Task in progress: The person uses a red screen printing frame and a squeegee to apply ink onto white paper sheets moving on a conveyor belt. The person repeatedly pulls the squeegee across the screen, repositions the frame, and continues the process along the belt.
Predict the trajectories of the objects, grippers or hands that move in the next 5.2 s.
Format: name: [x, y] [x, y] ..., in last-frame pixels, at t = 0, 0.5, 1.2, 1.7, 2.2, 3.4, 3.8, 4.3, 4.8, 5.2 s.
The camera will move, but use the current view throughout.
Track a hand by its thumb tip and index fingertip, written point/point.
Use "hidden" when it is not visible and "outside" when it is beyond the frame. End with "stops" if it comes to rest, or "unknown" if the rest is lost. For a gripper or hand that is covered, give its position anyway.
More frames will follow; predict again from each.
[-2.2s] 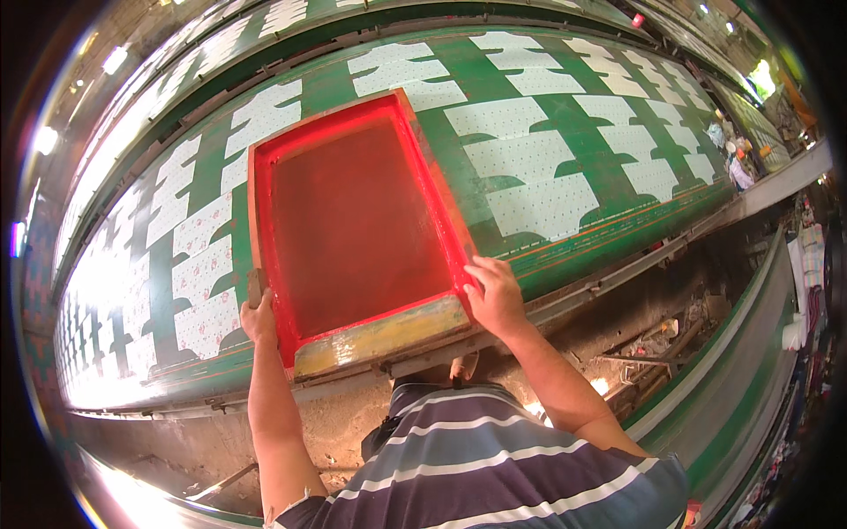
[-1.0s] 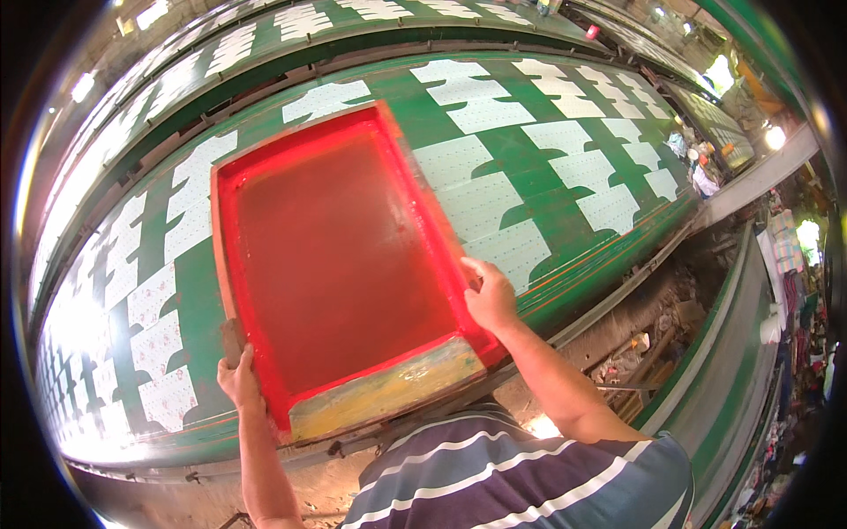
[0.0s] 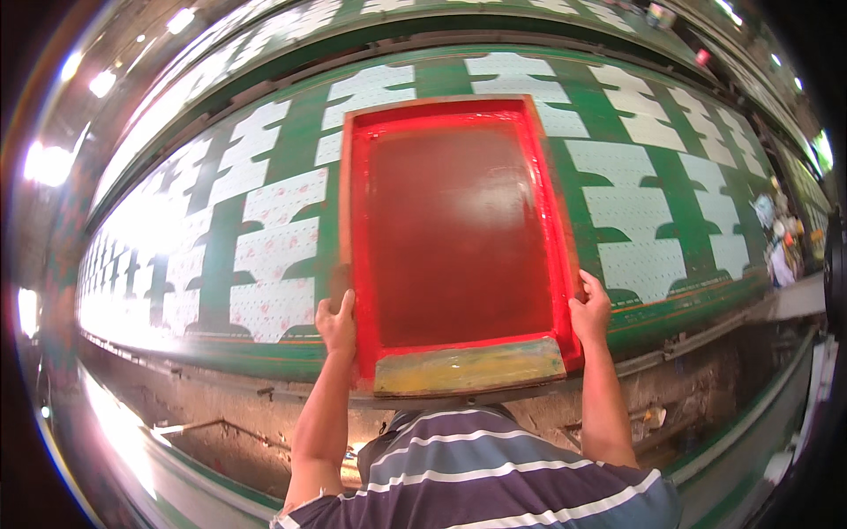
red screen printing frame: [458, 242] [451, 245] [415, 269] [415, 269] [454, 243] [451, 242] [453, 249] [457, 247] [463, 241] [472, 249]
wooden squeegee: [468, 368] [468, 367] [470, 352] [479, 359] [468, 326] [451, 135] [462, 194] [478, 336] [469, 358] [455, 360]
left hand: [351, 292]/[345, 301] [328, 289]/[328, 294] outside [245, 472]/[233, 452] [354, 279]/[348, 271] [335, 301]/[340, 303] [337, 288]/[341, 292] [351, 274]/[342, 273] [362, 281]/[343, 284] [348, 282]/[332, 287]
right hand: [575, 299]/[581, 272] [570, 314]/[572, 284] [495, 362]/[476, 347] [487, 364]/[466, 354] [471, 334]/[452, 319] [453, 137]/[441, 137] [460, 197]/[450, 197] [474, 344]/[467, 340] [445, 399]/[455, 360] [545, 348]/[554, 324]

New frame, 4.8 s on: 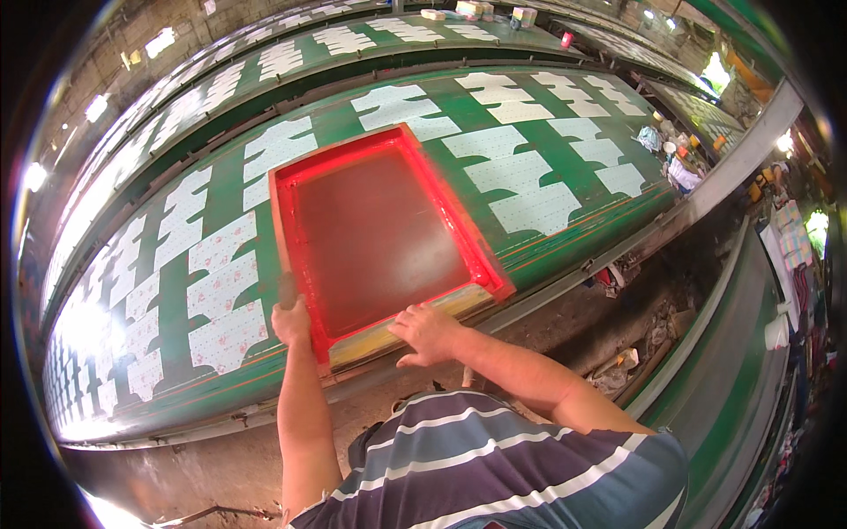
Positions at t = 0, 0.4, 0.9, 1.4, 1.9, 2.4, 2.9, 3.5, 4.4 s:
red screen printing frame: [377, 238] [383, 235] [376, 240] [386, 227] [470, 194] [506, 189] [511, 192] [519, 191] [518, 200]
wooden squeegee: [410, 328] [401, 337] [408, 345] [413, 332] [512, 285] [558, 270] [558, 270] [558, 258] [566, 261]
left hand: [302, 295]/[287, 304] [291, 299]/[277, 310] [292, 308]/[284, 316] [293, 298]/[287, 302] [398, 249]/[387, 254] [468, 235]/[453, 245] [469, 235]/[454, 246] [471, 233]/[452, 244] [444, 202]/[433, 200]
right hand: [400, 366]/[397, 329] [469, 289]/[468, 266] [481, 268]/[478, 244] [492, 248]/[485, 235] [567, 221]/[562, 210] [601, 214]/[596, 204] [599, 214]/[596, 202] [578, 246]/[563, 241] [579, 253]/[565, 245]

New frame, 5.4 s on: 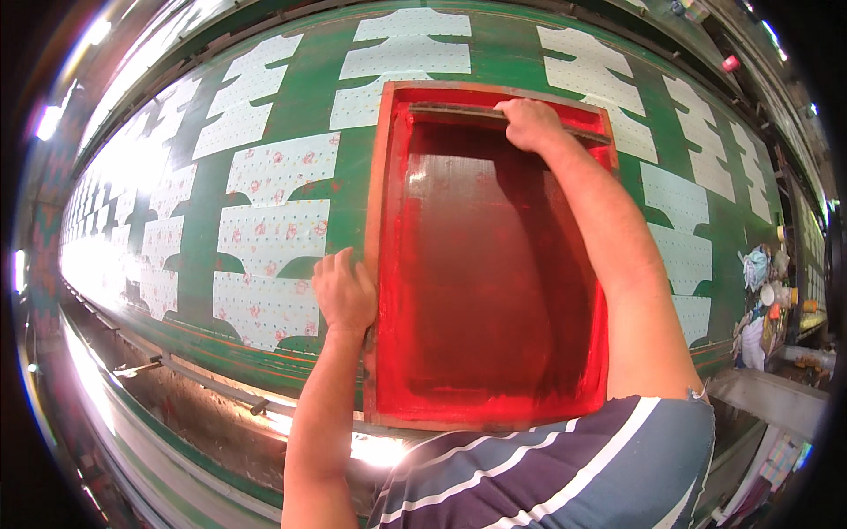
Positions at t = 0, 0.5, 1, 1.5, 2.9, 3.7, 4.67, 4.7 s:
red screen printing frame: [492, 258] [493, 263] [494, 268] [506, 263] [514, 268] [649, 271] [679, 284] [680, 287]
wooden squeegee: [510, 119] [506, 130] [513, 283] [495, 379] [482, 397] [617, 385] [654, 385] [654, 385]
left hand: [359, 266]/[350, 250] [358, 264]/[349, 249] [365, 244]/[358, 229] [378, 273]/[356, 253] [362, 300]/[350, 297] [544, 304]/[528, 299] [601, 318]/[581, 313] [601, 318]/[580, 312]
right hand: [513, 122]/[496, 116] [515, 135]/[494, 129] [519, 299]/[500, 285] [490, 402]/[481, 384] [603, 362]/[612, 343] [691, 341]/[695, 328] [710, 352]/[717, 338] [709, 356]/[718, 342]

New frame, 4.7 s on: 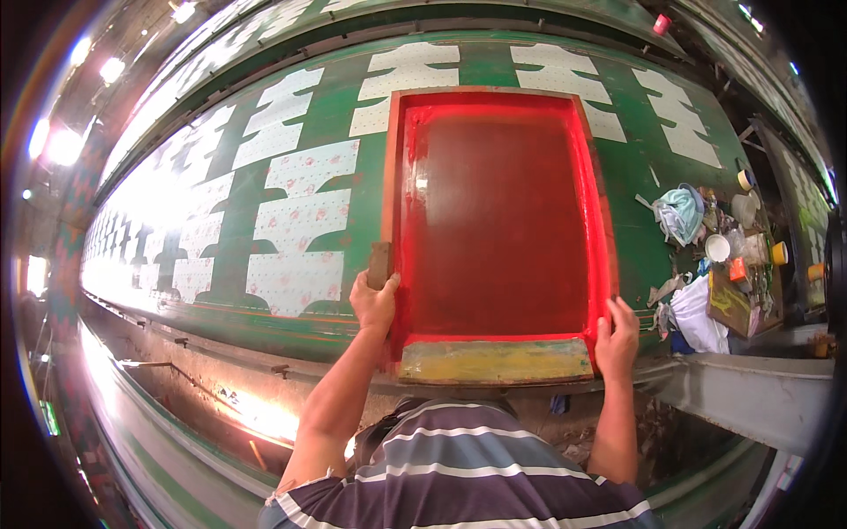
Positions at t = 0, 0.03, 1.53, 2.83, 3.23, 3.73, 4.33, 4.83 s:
red screen printing frame: [496, 231] [497, 234] [495, 227] [485, 218] [490, 228] [493, 236] [494, 235] [489, 227]
wooden squeegee: [495, 361] [495, 361] [509, 269] [480, 112] [481, 191] [502, 333] [507, 317] [502, 129]
left hand: [394, 275]/[378, 271] [395, 275]/[378, 271] [384, 226]/[378, 212] [376, 235]/[370, 221] [375, 231]/[371, 218] [382, 222]/[379, 209] [382, 222]/[379, 211] [375, 235]/[372, 223]
right hand: [598, 323]/[607, 303] [592, 326]/[603, 305] [515, 273]/[498, 257] [487, 110]/[469, 112] [487, 189]/[469, 190] [508, 338]/[491, 329] [515, 320]/[496, 313] [512, 129]/[494, 122]

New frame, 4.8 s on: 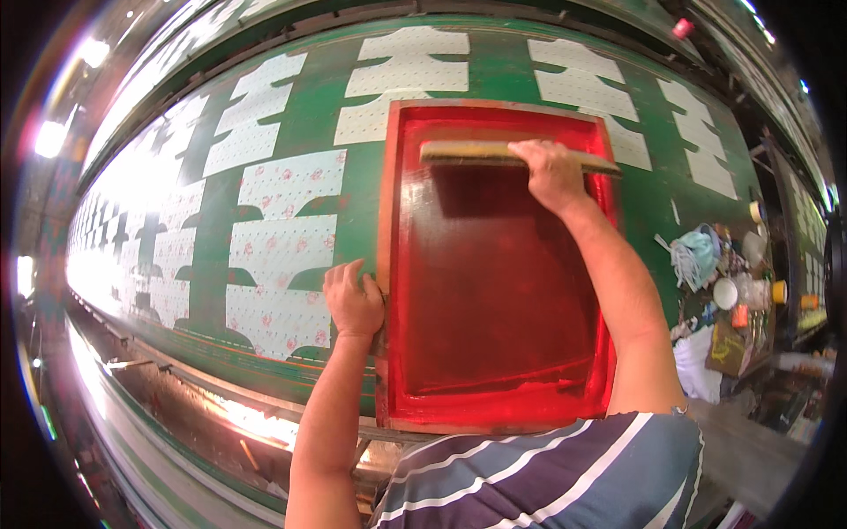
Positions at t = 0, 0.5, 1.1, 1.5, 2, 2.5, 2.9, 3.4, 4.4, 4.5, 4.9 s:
red screen printing frame: [496, 271] [491, 267] [497, 268] [500, 278] [504, 281] [512, 282] [535, 299] [699, 434] outside outside outside
wooden squeegee: [520, 156] [522, 128] [543, 253] [521, 374] [485, 411] [506, 406] [518, 427] [520, 527] outside outside outside
left hand: [366, 277]/[362, 262] [360, 282]/[359, 267] [362, 262]/[360, 249] [371, 260]/[366, 252] [392, 314]/[371, 303] [382, 312]/[365, 311] [381, 310]/[375, 306] [474, 410]/[460, 374] outside stops
right hand: [533, 159]/[513, 147] [527, 131]/[517, 125] [543, 261]/[541, 254] [531, 379]/[518, 365] [543, 406]/[558, 384] [618, 374]/[606, 380] [669, 412]/[652, 399] outside outside outside outside

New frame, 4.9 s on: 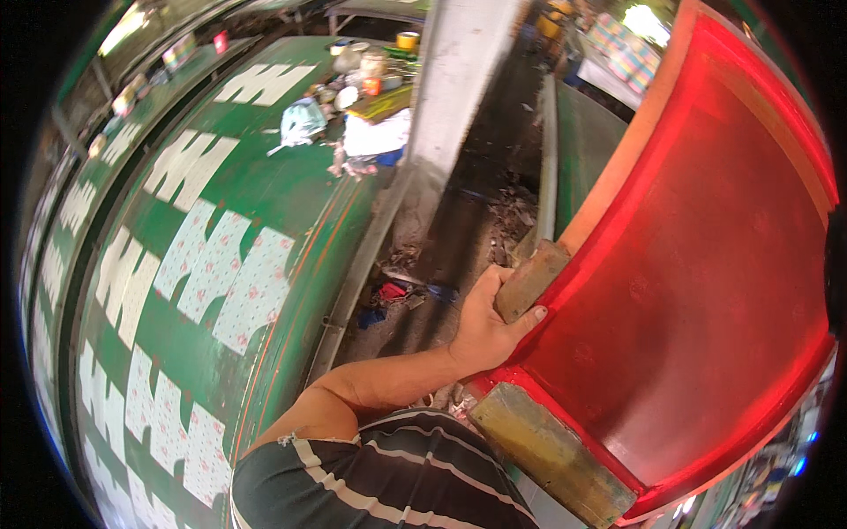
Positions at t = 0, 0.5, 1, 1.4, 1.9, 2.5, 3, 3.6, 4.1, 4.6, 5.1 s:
red screen printing frame: [688, 291] [702, 384] [695, 355] [709, 347] [700, 336] [694, 281] [685, 217] [587, 48] outside outside outside
wooden squeegee: [551, 454] [544, 471] [549, 416] [560, 392] [566, 347] [579, 288] [581, 242] [557, 114] [512, 50] [505, 18] [499, 7]
left hand: [540, 309]/[523, 283] [620, 342]/[614, 316] [632, 269]/[628, 253] [647, 259]/[646, 242] [652, 246]/[653, 232] [647, 203]/[646, 193] [631, 153]/[631, 142] [530, 31]/[522, 23] [452, 6]/[436, 5] [448, 4]/[437, 1] [438, 1]/[427, 1]
right hand: [644, 481]/[657, 473] outside outside [593, 510]/[596, 516] [597, 463]/[600, 477] [623, 401]/[626, 423] [638, 340]/[645, 359] [642, 161]/[652, 168] [578, 50]/[569, 45] [528, 14]/[518, 11] [504, 5]/[493, 5]

